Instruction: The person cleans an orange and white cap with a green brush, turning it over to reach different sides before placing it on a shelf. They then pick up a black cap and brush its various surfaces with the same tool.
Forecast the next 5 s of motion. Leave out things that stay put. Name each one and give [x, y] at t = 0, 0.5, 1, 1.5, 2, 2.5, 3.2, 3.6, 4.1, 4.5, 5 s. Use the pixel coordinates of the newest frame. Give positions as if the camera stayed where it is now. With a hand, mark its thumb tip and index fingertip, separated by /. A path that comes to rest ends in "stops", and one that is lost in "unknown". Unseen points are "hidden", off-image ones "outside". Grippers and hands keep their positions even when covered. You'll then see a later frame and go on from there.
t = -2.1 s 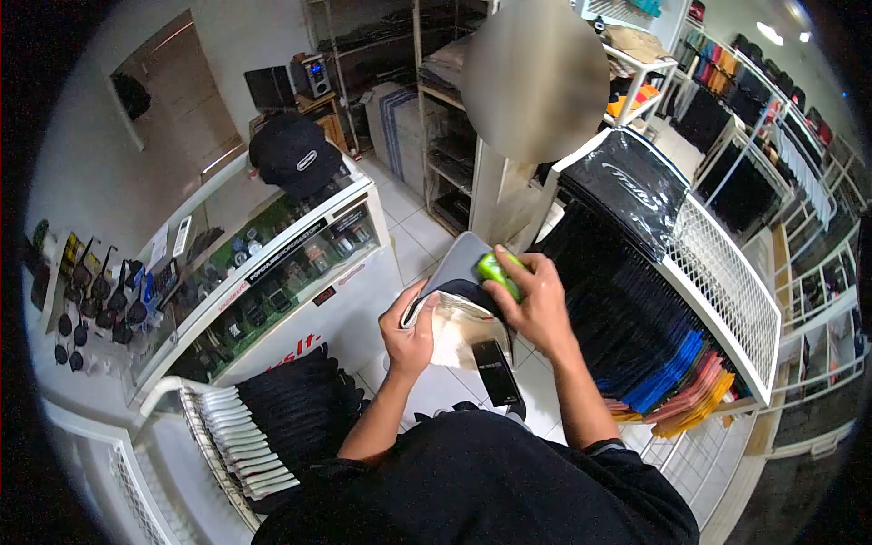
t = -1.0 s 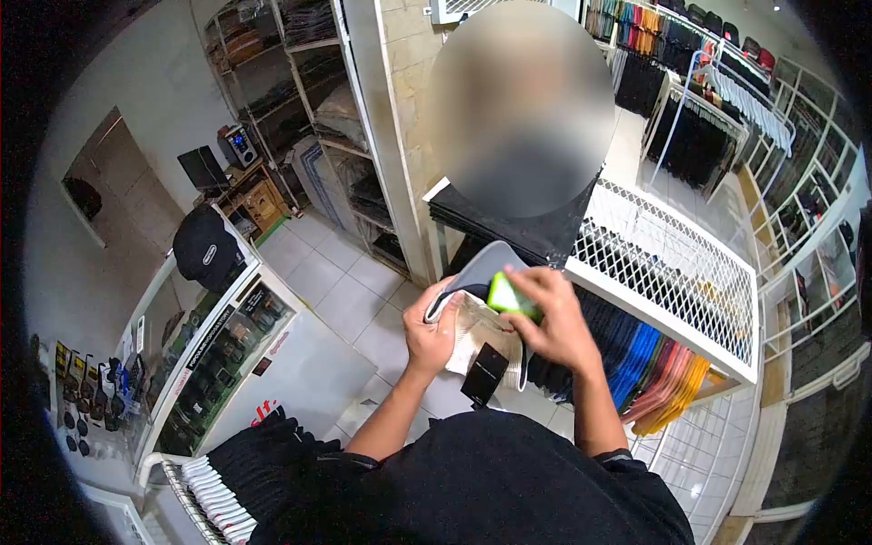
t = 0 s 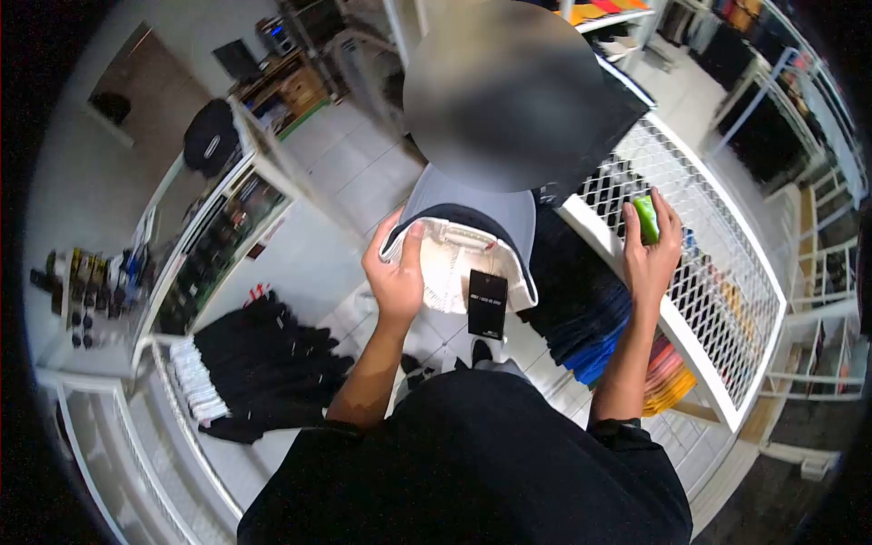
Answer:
orange and white cap with gray brim: [463, 243] [302, 287] [161, 406] [151, 538] hidden hidden hidden hidden hidden hidden hidden
left hand: [416, 223]/[412, 210] [288, 316]/[284, 296] [177, 439]/[170, 438] outside unknown
right hand: [630, 208]/[653, 192] [371, 278]/[371, 252] [172, 394]/[166, 381] [134, 508]/[127, 521] unknown

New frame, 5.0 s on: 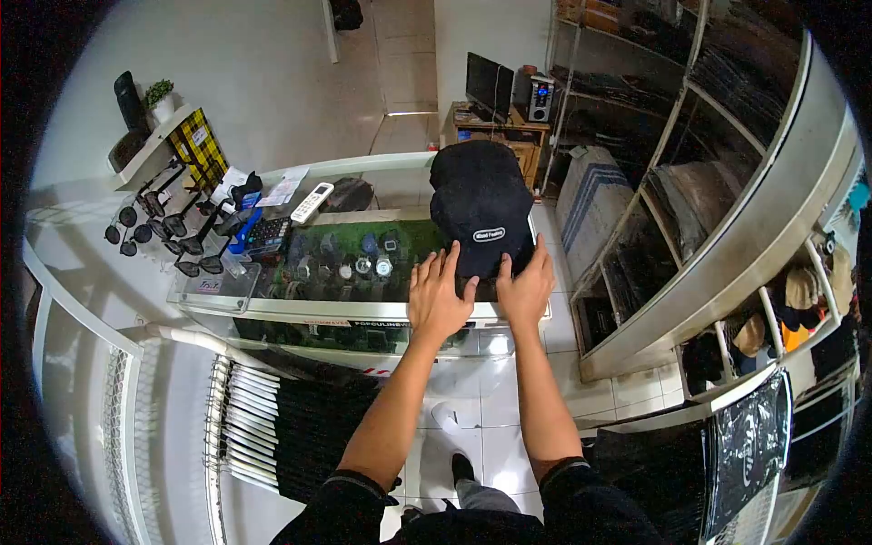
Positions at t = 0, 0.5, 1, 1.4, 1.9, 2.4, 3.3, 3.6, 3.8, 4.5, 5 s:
black cap with white oval logo: [482, 211] [493, 223] [498, 450] outside outside hidden outside outside outside outside outside
left hand: [472, 280]/[453, 242] [471, 282]/[456, 247] [453, 477]/[448, 441] outside outside outside outside outside outside outside outside
right hand: [508, 257]/[543, 235] [513, 267]/[548, 242] [554, 479]/[550, 452] outside outside outside outside outside outside outside outside

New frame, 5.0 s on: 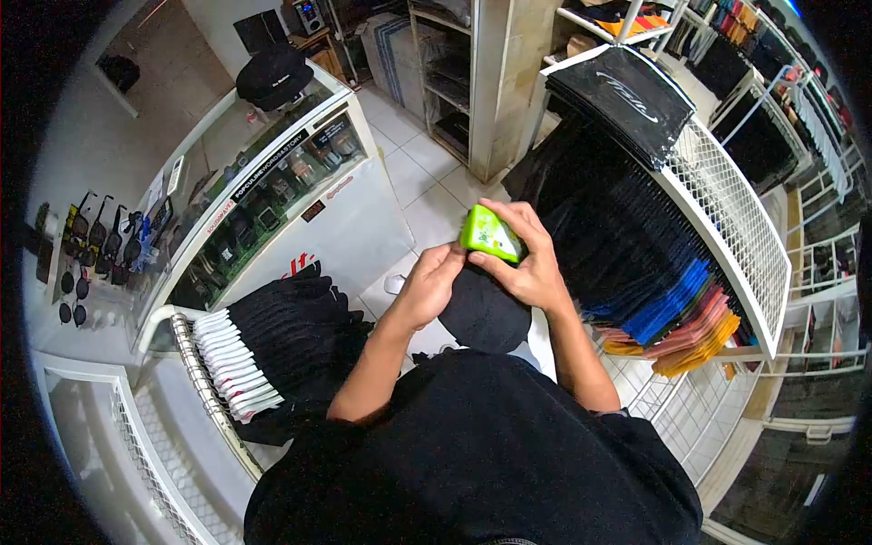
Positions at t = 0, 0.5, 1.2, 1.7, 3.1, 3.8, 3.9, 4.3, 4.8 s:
green cleaning brush: [492, 236] [505, 230] [512, 238] [473, 261] [537, 230] [473, 266] [483, 262] [483, 258] [502, 251]
black cap with white oval logo: [484, 292] [485, 283] [470, 294] [471, 304] [464, 296] [466, 289] [461, 291] [457, 304] [448, 302]
left hand: [460, 238]/[484, 251] [448, 235]/[474, 252] [425, 227]/[465, 255] [424, 226]/[465, 253] [436, 253]/[462, 263] [424, 240]/[452, 278] [410, 236]/[463, 267] [392, 246]/[467, 264] [428, 261]/[448, 278]
right hand: [474, 260]/[485, 203] [487, 254]/[499, 202] [492, 264]/[501, 211] [455, 293]/[456, 236] [517, 242]/[539, 206] [460, 297]/[461, 240] [471, 294]/[470, 237] [471, 290]/[473, 236] [494, 273]/[496, 230]

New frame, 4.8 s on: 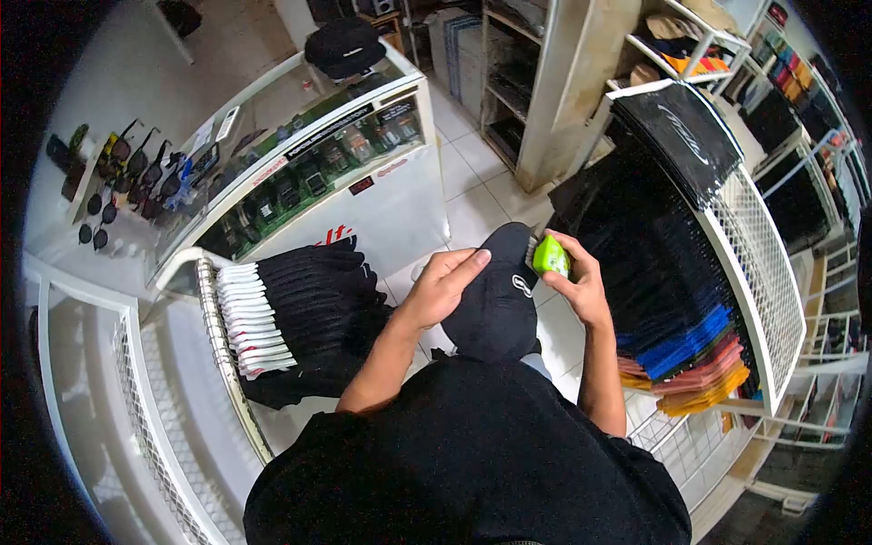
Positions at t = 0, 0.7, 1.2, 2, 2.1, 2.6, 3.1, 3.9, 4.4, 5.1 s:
green cleaning brush: [549, 258] [503, 242] [501, 239] [617, 309] [612, 347] [639, 319] [665, 282] [646, 301] stops
black cap with white oval logo: [493, 296] [475, 277] [476, 282] [583, 366] [593, 372] [617, 370] [628, 342] [610, 338] [617, 336] [621, 337]
left hand: [483, 252]/[497, 273] [492, 304]/[490, 265] [498, 309]/[480, 282] [601, 395]/[588, 355] [616, 398]/[602, 354] [627, 402]/[621, 365] [634, 367]/[621, 330] [594, 312]/[599, 316] [600, 310]/[607, 309] [609, 313]/[613, 312]
right hand: [539, 277]/[547, 237] [489, 267]/[493, 217] [485, 265]/[492, 209] [601, 337]/[610, 289] [598, 374]/[609, 326] [624, 345]/[637, 296] [659, 299]/[667, 261] [626, 320]/[651, 275] [627, 317]/[649, 272] [633, 315]/[654, 270]

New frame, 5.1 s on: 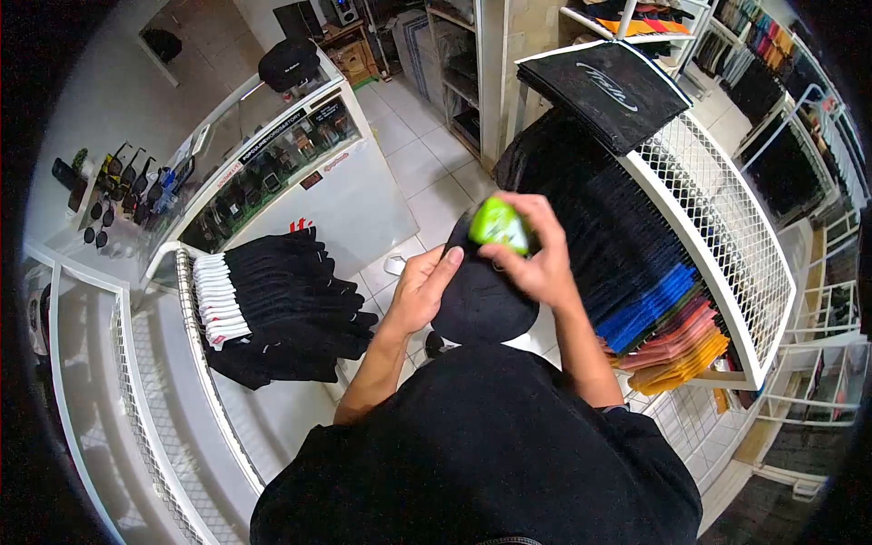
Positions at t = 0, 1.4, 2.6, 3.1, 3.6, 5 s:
green cleaning brush: [500, 226] [523, 233] [476, 190] [459, 172] [425, 186] [415, 201]
black cap with white oval logo: [484, 277] [501, 271] [459, 239] [433, 221] [429, 221] [422, 231]
left hand: [457, 249]/[477, 252] [477, 248]/[496, 243] [438, 174]/[470, 185] [391, 159]/[439, 174] [394, 171]/[422, 172] [390, 180]/[419, 183]
right hand: [483, 248]/[499, 199] [507, 256]/[523, 207] [462, 211]/[474, 160] [442, 192]/[459, 149] [410, 207]/[427, 165] [401, 223]/[415, 181]

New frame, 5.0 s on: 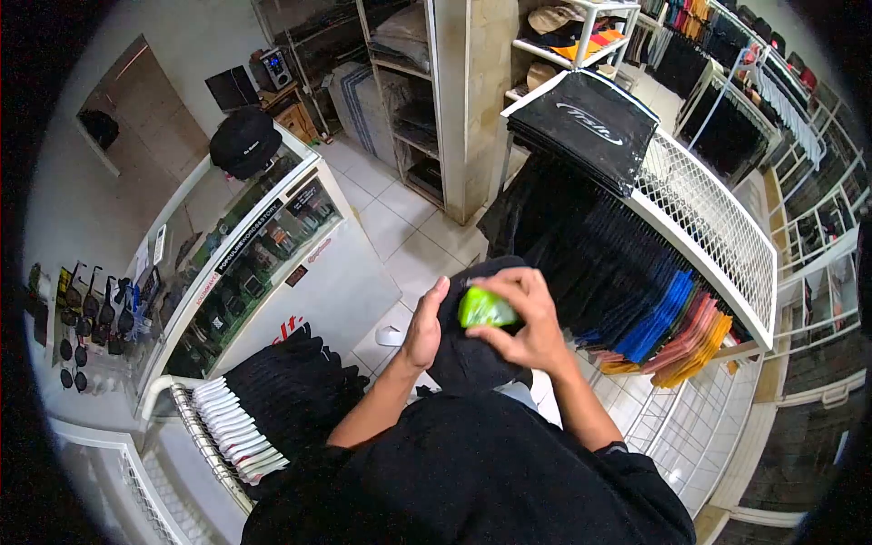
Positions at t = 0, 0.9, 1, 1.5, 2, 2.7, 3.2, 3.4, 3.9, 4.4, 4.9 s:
green cleaning brush: [486, 308] [511, 278] [492, 288] [516, 269] [485, 305] [493, 288] [501, 267] [457, 293] [499, 259] [488, 276] [503, 269]
black cap with white oval logo: [480, 328] [482, 329] [481, 331] [476, 328] [470, 323] [473, 328] [458, 316] [451, 323] [447, 316] [458, 321] [441, 312]
left hand: [435, 283]/[455, 274] [433, 288]/[456, 283] [436, 287]/[465, 282] [429, 287]/[459, 286] [421, 287]/[449, 281] [411, 288]/[439, 279] [392, 285]/[423, 274] [388, 286]/[421, 277] [392, 279]/[435, 291] [423, 288]/[440, 286] [399, 286]/[415, 269]
right hand: [474, 333]/[483, 286] [495, 296]/[516, 252] [477, 308]/[493, 261] [497, 286]/[518, 246] [472, 329]/[483, 281] [483, 308]/[499, 260] [482, 288]/[500, 242] [446, 320]/[452, 269] [480, 278]/[497, 235] [470, 296]/[488, 248] [485, 288]/[501, 246]

